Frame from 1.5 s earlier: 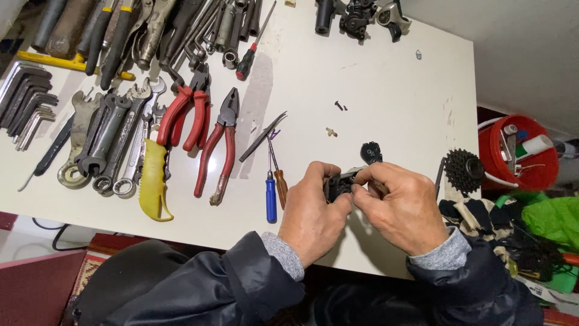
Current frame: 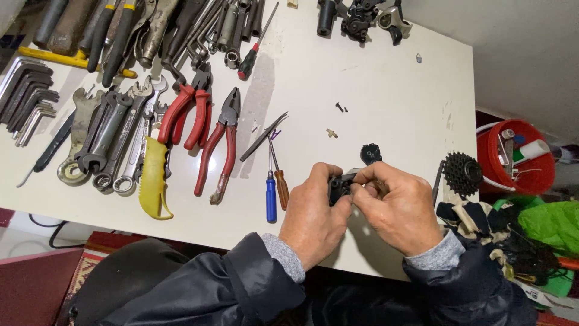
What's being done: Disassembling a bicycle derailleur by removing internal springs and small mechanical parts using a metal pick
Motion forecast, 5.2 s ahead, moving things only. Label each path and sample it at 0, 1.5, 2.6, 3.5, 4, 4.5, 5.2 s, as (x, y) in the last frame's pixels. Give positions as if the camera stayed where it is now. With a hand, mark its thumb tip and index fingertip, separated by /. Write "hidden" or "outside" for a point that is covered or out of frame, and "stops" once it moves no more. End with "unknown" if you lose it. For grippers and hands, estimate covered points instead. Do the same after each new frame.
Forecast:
black and silver derailleur mechanism body: (342, 185) (348, 183) (355, 191) (350, 183) (359, 191) (360, 188) (359, 187)
metal pick with translucent handle: hidden (420, 184) (350, 108) (419, 194) (434, 208) (433, 203) (426, 199)
small curved black pawl: hidden (367, 174) hidden (339, 132) stops
black lever with toothed ring: hidden (358, 196) (357, 210) (357, 199) (368, 210) stops
left hand: (345, 197)/(335, 173) (353, 199)/(339, 177) (354, 205)/(345, 182) (350, 198)/(341, 172) (354, 203)/(352, 175) (357, 200)/(352, 175) (358, 197)/(349, 176)
right hand: (354, 186)/(355, 187) (377, 177)/(375, 174) (343, 127)/(339, 128) (385, 178)/(369, 170) (390, 196)/(380, 182) (394, 188)/(384, 178) (393, 183)/(386, 183)

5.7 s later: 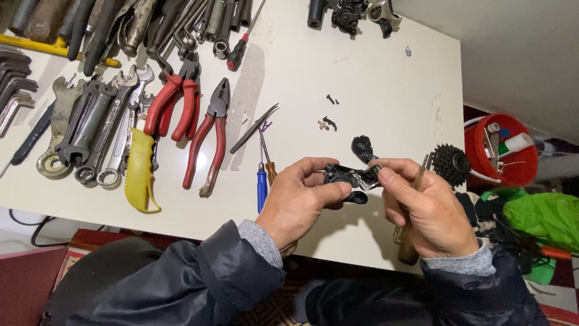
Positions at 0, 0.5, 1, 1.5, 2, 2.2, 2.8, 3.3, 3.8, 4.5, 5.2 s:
right hand: (383, 173)/(370, 165) (382, 174)/(370, 168) (394, 162)/(375, 171) (387, 164)/(382, 179) (378, 178)/(367, 165) (379, 178)/(367, 168) (383, 170)/(370, 168) (381, 170)/(379, 179) (386, 166)/(366, 166) (381, 174)/(365, 167) (383, 170)/(363, 166)

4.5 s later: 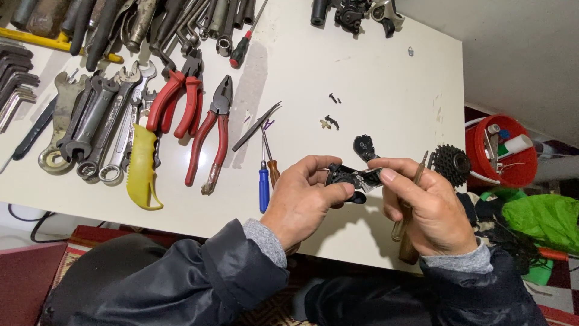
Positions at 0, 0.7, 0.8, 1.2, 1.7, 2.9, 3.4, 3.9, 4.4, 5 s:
black and silver derailleur mechanism body: (353, 177) (353, 177) (353, 177) (353, 178) (354, 179) (354, 178) (353, 175) (359, 174) (363, 173) (364, 171)
metal pick with translucent handle: (412, 191) (411, 193) (411, 193) (412, 191) (415, 190) (415, 189) (401, 195) (398, 197) (404, 194) (409, 191)
left hand: (352, 190)/(342, 163) (351, 189)/(343, 163) (351, 188)/(343, 165) (351, 189)/(343, 165) (353, 188)/(344, 165) (352, 189)/(344, 165) (348, 184)/(341, 161) (353, 185)/(348, 160) (337, 162)/(349, 158) (339, 161)/(351, 153)
right hand: (384, 174)/(368, 166) (387, 169)/(366, 165) (386, 168)/(367, 166) (385, 170)/(369, 166) (385, 171)/(373, 165) (395, 162)/(378, 160) (366, 197)/(360, 165) (364, 195)/(377, 198) (367, 195)/(373, 189) (367, 193)/(372, 181)

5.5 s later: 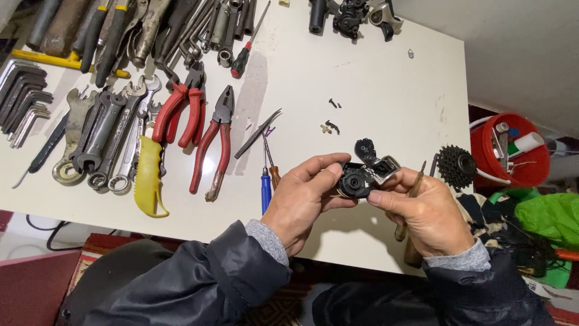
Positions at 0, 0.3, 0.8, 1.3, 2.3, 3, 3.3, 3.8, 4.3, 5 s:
black and silver derailleur mechanism body: (365, 176) (364, 176) (363, 174) (354, 172) (344, 169) (345, 170) (345, 170) (346, 170) (344, 163) (353, 165)
metal pick with translucent handle: (413, 194) (414, 194) (417, 193) (420, 192) hidden (393, 247) (393, 247) (407, 245) (414, 253) (395, 189)
black lever with toothed ring: (362, 190) (362, 190) (363, 189) (368, 185) (393, 173) (378, 179) (378, 179) (388, 177) (381, 192) (358, 197)
left hand: (339, 167)/(351, 159) (339, 167)/(351, 159) (338, 166)/(351, 159) (334, 164)/(347, 159) (322, 160)/(333, 155) (323, 161)/(334, 156) (324, 162)/(334, 156) (324, 161)/(335, 156) (319, 158)/(329, 151) (325, 161)/(338, 150)
right hand: (371, 197)/(378, 186) (373, 196)/(383, 189) (374, 196)/(386, 191) (379, 195)/(382, 187) (402, 178)/(416, 180) (386, 203)/(385, 194) (389, 203)/(386, 194) (396, 194)/(397, 193) (395, 199)/(399, 202) (364, 199)/(372, 200)

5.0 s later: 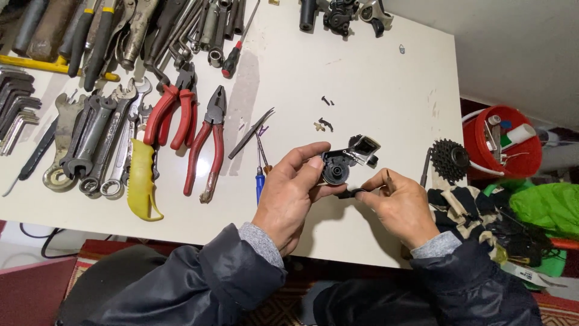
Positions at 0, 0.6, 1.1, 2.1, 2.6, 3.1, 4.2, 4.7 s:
metal pick with translucent handle: (389, 184) (380, 182) (398, 186) (394, 206) hidden hidden hidden (419, 202)
black lever with toothed ring: (352, 193) (353, 191) (348, 191) (348, 191) (348, 191) (348, 191) (350, 187) (368, 197)
left hand: (317, 158)/(330, 147) (323, 161)/(335, 150) (322, 160)/(334, 150) (333, 168)/(340, 156) (330, 165)/(337, 156) (315, 152)/(323, 144) (315, 155)/(325, 145) (322, 155)/(331, 146)
right hand: (359, 195)/(366, 196) (355, 193)/(360, 194) (372, 182)/(376, 178) (351, 181)/(352, 171) (354, 182)/(357, 170) (355, 192)/(362, 177) (353, 192)/(349, 183) (376, 205)/(365, 194)

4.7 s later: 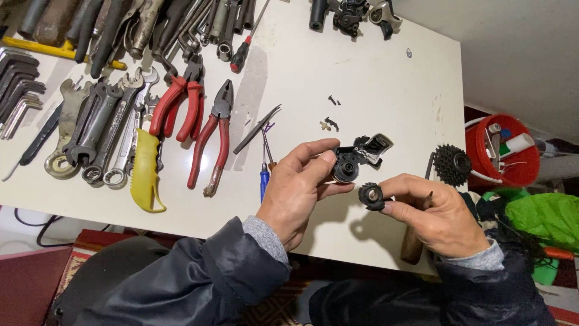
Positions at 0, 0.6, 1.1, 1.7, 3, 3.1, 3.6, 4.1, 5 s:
metal pick with translucent handle: (425, 205) (428, 195) (421, 195) (419, 196) (431, 192) stops
black lever with toothed ring: (376, 197) (385, 176) (380, 174) (378, 175) (396, 173) stops
left hand: (331, 153)/(340, 145) (341, 157)/(345, 150) (341, 157)/(346, 152) (340, 156)/(345, 153) (337, 159)/(347, 149) (337, 159)/(348, 149) (341, 160)/(350, 151) stops
right hand: (382, 206)/(371, 194) (391, 190)/(382, 186) (388, 187)/(380, 186) (385, 187)/(377, 186) (402, 187)/(392, 180) (402, 187)/(393, 179) stops

